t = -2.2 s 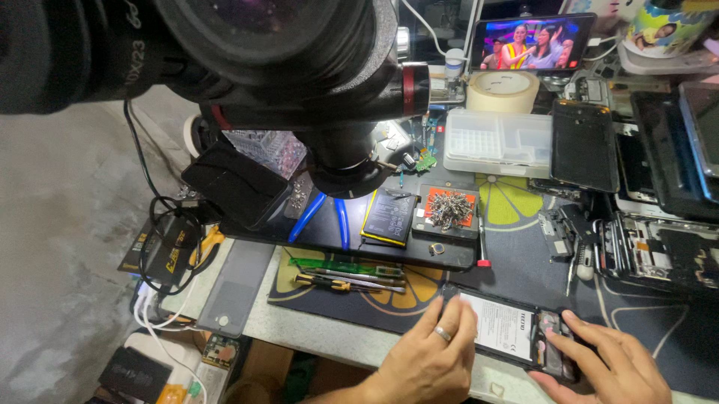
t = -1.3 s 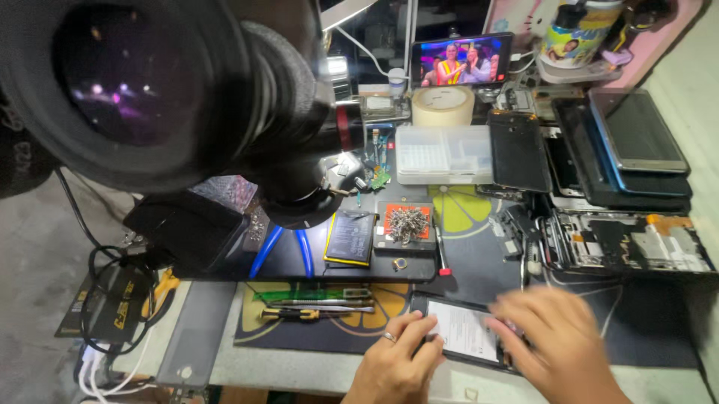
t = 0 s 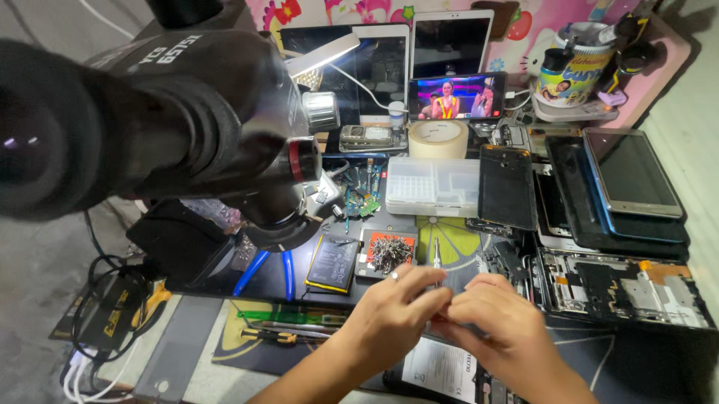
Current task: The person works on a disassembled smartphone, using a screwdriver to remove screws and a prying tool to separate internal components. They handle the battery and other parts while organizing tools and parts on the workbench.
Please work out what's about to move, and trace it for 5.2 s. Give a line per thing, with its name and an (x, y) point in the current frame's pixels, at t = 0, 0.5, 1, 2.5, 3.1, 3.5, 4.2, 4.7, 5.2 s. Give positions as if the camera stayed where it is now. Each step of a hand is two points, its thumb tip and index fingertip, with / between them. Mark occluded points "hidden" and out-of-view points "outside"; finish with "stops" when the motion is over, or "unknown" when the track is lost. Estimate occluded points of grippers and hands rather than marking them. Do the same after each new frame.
red-capped precision screwdriver: (436, 269) (401, 270) (406, 279) (388, 269) (367, 266) (365, 267) (373, 257) (375, 263) (371, 259)
left hand: (432, 310)/(450, 287) (388, 275)/(377, 262) (398, 281)/(388, 268) (377, 276)/(367, 268) (357, 271)/(344, 255) (357, 267)/(339, 256) (364, 259)/(347, 254) (369, 264)/(352, 256) (365, 263)/(346, 256)
right hand: (438, 327)/(450, 316) (466, 286)/(459, 263) (449, 298)/(448, 274) (410, 279)/(406, 258) (422, 269)/(417, 257) (423, 265)/(419, 257) (409, 256)/(403, 229) (411, 263)/(405, 246) (418, 251)/(413, 240)

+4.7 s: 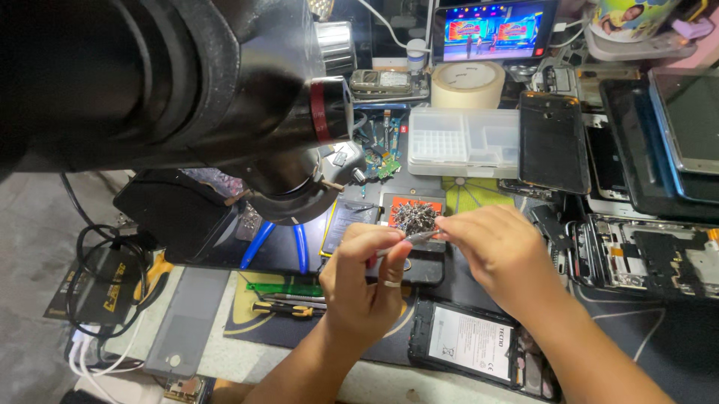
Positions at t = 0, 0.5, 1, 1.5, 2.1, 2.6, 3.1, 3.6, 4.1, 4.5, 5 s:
red-capped precision screwdriver: (409, 240) (403, 235) (398, 238) (400, 244) (420, 258) (408, 270) (439, 287) hidden hidden hidden hidden
left hand: (405, 243)/(387, 236) (402, 243)/(381, 236) (399, 240)/(374, 225) (401, 250)/(381, 248) (429, 262)/(411, 239) (434, 271)/(395, 240) (455, 298)/(467, 259) (451, 306)/(454, 278) (453, 316)/(464, 289) (447, 321)/(467, 296) (443, 322)/(467, 299)
right hand: (447, 239)/(442, 219) (454, 224)/(448, 213) (443, 238)/(440, 221) (448, 230)/(434, 202) (449, 257)/(445, 241) (458, 261)/(457, 234) (508, 204)/(529, 236) (504, 214)/(524, 244) (498, 218)/(518, 244) stops

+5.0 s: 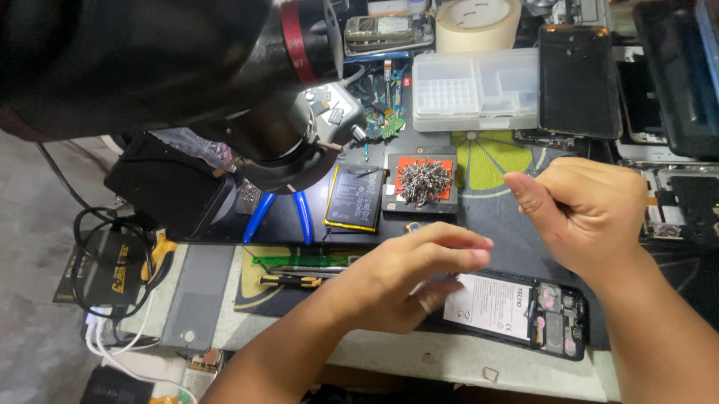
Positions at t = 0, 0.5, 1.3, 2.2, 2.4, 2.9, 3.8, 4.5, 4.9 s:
left hand: (454, 288)/(478, 263) (445, 287)/(488, 275) (435, 276)/(464, 267) (396, 262)/(403, 257) (394, 272)/(399, 263) (401, 287)/(401, 263) (451, 296)/(456, 284) (446, 290)/(468, 267) (447, 273)/(449, 250)
right hand: (509, 174)/(536, 202) (659, 129)/(638, 177) (446, 295)/(445, 281) (456, 290)/(437, 279) (455, 291)/(437, 278) (454, 293)/(441, 280) (451, 297)/(448, 282) (442, 290)/(427, 270) (442, 292)/(438, 270)

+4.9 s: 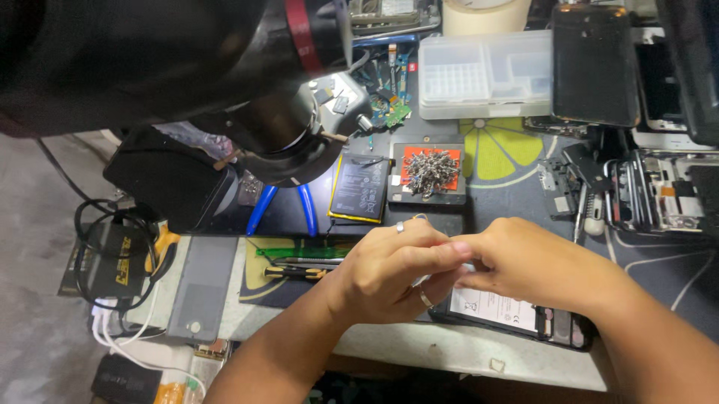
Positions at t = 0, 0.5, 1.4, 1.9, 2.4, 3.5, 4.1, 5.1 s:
red-capped precision screwdriver: hidden (441, 253) (430, 246) (432, 249) (433, 251) (443, 257) (448, 256) (446, 267)
phone chassis with black patch and orange tape: (685, 196) (685, 196) (708, 191) outside outside outside outside outside
left hand: (458, 270)/(463, 247) (457, 263)/(441, 232) (443, 252)/(424, 232) (443, 254)/(427, 236) (444, 254)/(429, 232) (450, 265)/(442, 246) (452, 263)/(442, 247) (455, 279)/(449, 265)
right hand: (450, 286)/(445, 263) (456, 281)/(450, 259) (713, 248)/outside (717, 228)/outside outside outside/(711, 341) outside outside

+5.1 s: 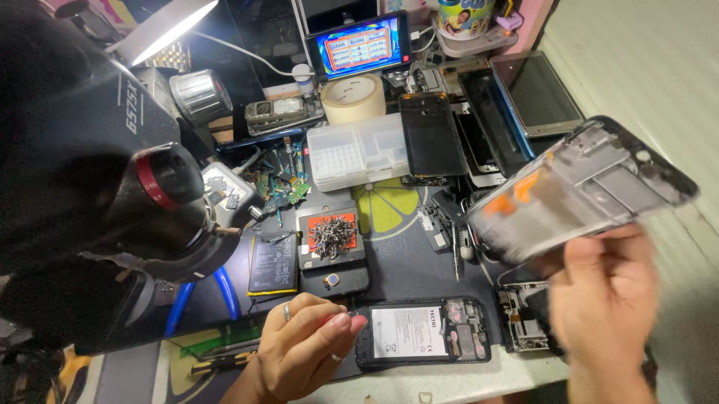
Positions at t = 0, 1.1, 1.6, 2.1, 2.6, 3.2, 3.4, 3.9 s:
phone midframe with copper patch: (579, 189) (464, 249) (640, 178) (550, 211) (544, 200) (532, 185) (545, 203) (539, 212)
black dotted phone plate: hidden (548, 214) (548, 214) (548, 214) (521, 220) (524, 204) (517, 228) hidden
left hand: (363, 324)/(348, 312) (365, 325)/(355, 311) (365, 318)/(355, 307) (367, 318)/(362, 309) (367, 318)/(362, 309) (367, 323)/(362, 310) (370, 322)/(363, 311) (369, 307)/(359, 288)
right hand: (580, 238)/(585, 232) (487, 269)/(481, 264) (645, 232)/(628, 215) (558, 246)/(559, 235) (561, 238)/(556, 229) (563, 216)/(566, 212) (555, 237)/(558, 227) (550, 245)/(563, 236)

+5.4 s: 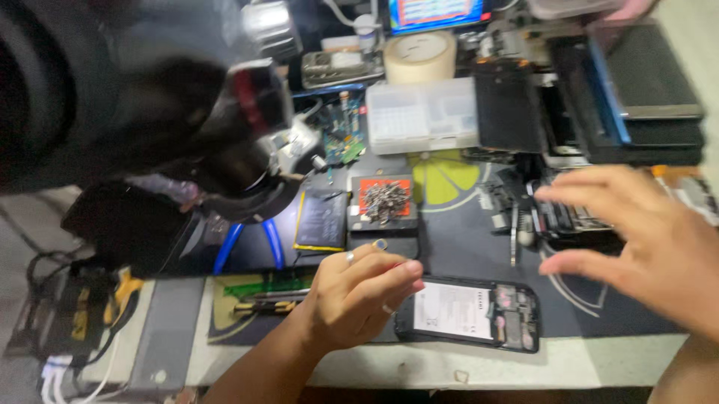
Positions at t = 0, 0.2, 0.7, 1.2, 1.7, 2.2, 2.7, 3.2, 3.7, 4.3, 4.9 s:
red-capped precision screwdriver: hidden hidden (395, 248) (414, 249) (427, 256) (440, 256) (437, 253) (434, 251) (431, 248) hidden hidden
opened Tecno phone with white battery: (466, 312) (466, 312) (449, 315) (447, 312) (448, 316) (448, 315) (448, 311) (448, 313) (448, 318) (446, 315) (471, 323)
left hand: (419, 283)/(414, 262) (415, 276)/(410, 252) (408, 268)/(409, 242) (415, 268)/(429, 243) (415, 276)/(445, 251) (433, 275)/(459, 256) (428, 277)/(453, 248) (438, 275)/(446, 242) (430, 280)/(445, 247) (420, 271)/(442, 244) (427, 283)/(442, 250)
right hand: (548, 270)/(548, 197) (450, 315)/(442, 271) (442, 347)/(444, 280) (443, 344)/(441, 277) (446, 346)/(451, 291) (444, 346)/(446, 287) (443, 346)/(440, 280) (447, 344)/(440, 275) (447, 350)/(441, 284) (446, 348)/(439, 279) (445, 294)/(457, 271)

